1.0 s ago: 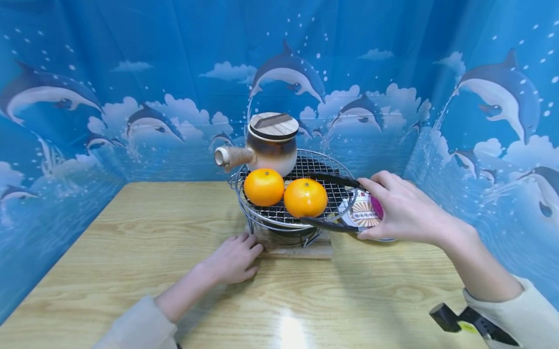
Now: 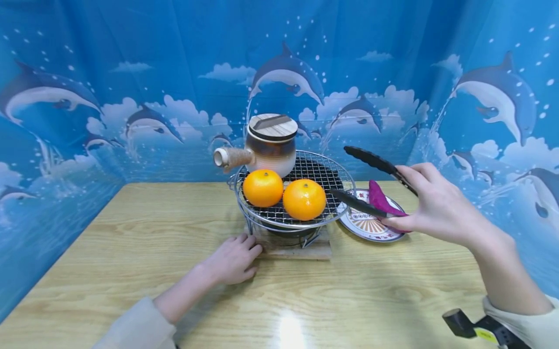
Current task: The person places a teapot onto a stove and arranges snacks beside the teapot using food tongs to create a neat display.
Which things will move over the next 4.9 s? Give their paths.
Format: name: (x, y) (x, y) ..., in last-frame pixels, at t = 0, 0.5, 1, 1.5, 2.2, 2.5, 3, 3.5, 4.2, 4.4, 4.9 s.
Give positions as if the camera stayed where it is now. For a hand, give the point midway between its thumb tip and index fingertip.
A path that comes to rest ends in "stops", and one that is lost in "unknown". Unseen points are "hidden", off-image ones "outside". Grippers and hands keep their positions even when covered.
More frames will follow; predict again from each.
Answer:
black food tongs: (384, 215) (394, 210) (401, 208) (404, 213) (406, 216) (408, 216) (410, 218) (407, 224) (406, 232) (407, 233) (409, 237)
right hand: (391, 195) (403, 192) (408, 193) (410, 198) (415, 203) (416, 204) (418, 207) (417, 214) (417, 224) (417, 227) (420, 231)

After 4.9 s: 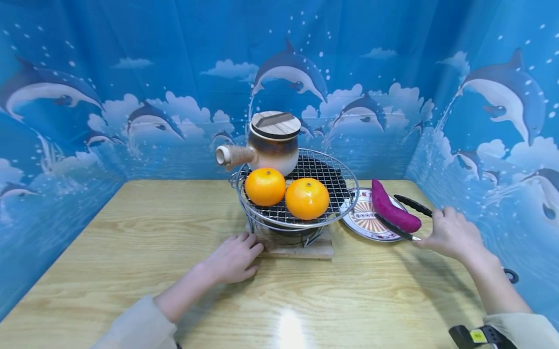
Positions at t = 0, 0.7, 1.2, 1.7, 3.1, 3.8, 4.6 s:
right hand: (423, 231) (428, 236) (430, 239) (429, 239) (429, 245) stops

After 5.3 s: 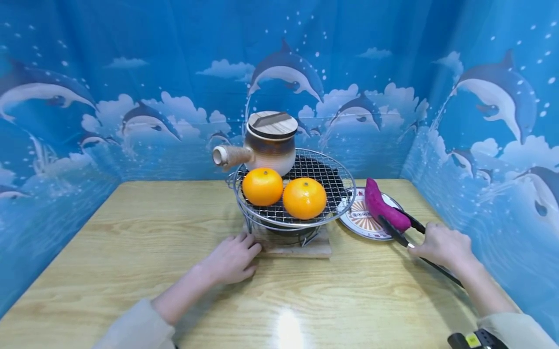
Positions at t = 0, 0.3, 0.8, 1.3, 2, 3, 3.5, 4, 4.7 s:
black food tongs: (408, 244) (407, 242) (409, 240) (408, 238) (408, 234) (405, 228) (402, 228) (403, 226) (407, 222)
purple sweet potato: (383, 208) (381, 206) (382, 202) (381, 199) (379, 194) (374, 186) (369, 183) (368, 179) (369, 175)
right hand: (419, 248) (418, 245) (420, 242) (418, 239) (418, 234) (415, 226) (413, 225) (413, 222) (417, 216)

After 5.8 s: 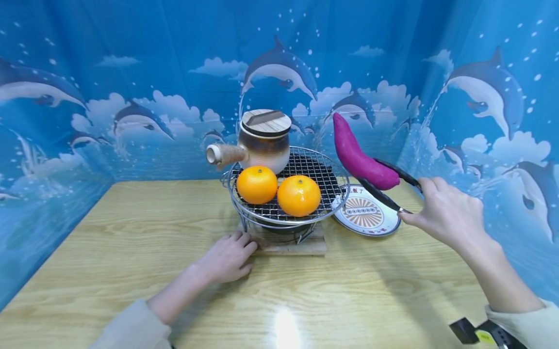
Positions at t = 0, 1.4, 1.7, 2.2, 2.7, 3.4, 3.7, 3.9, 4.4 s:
black food tongs: (399, 209) (386, 209) (383, 209) (376, 208) (373, 209) (370, 206) (369, 204) stops
purple sweet potato: (358, 161) (339, 164) (334, 164) (326, 164) (323, 166) (321, 166) stops
right hand: (410, 201) (395, 199) (392, 198) (383, 197) (380, 198) (375, 195) (374, 194) stops

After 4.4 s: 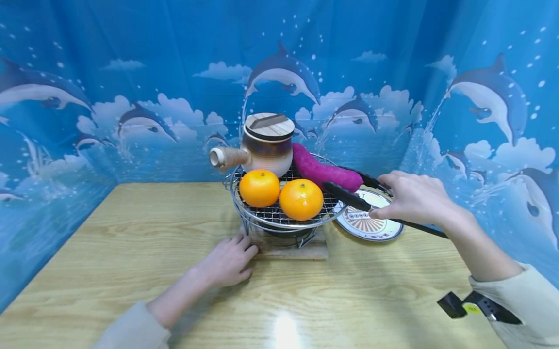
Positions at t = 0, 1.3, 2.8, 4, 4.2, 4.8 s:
black food tongs: (369, 207) (368, 208) (370, 210) (392, 207) (395, 208) (408, 211)
right hand: (373, 198) (370, 199) (372, 199) (392, 194) (395, 195) (407, 195)

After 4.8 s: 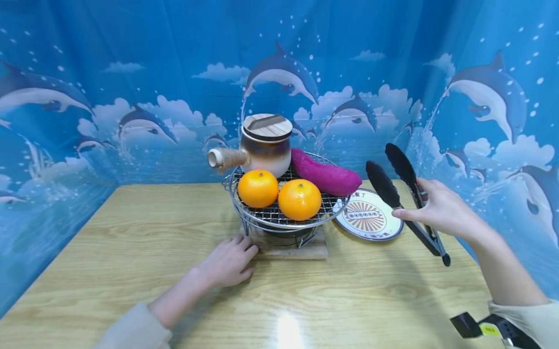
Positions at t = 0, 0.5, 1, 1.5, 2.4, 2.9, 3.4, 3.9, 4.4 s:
black food tongs: (407, 210) (413, 212) (416, 216) (419, 221) (407, 241) (396, 249) (389, 260) (386, 272) (383, 277)
right hand: (405, 194) (414, 196) (417, 202) (419, 207) (408, 226) (398, 235) (390, 245) (384, 255) (379, 261)

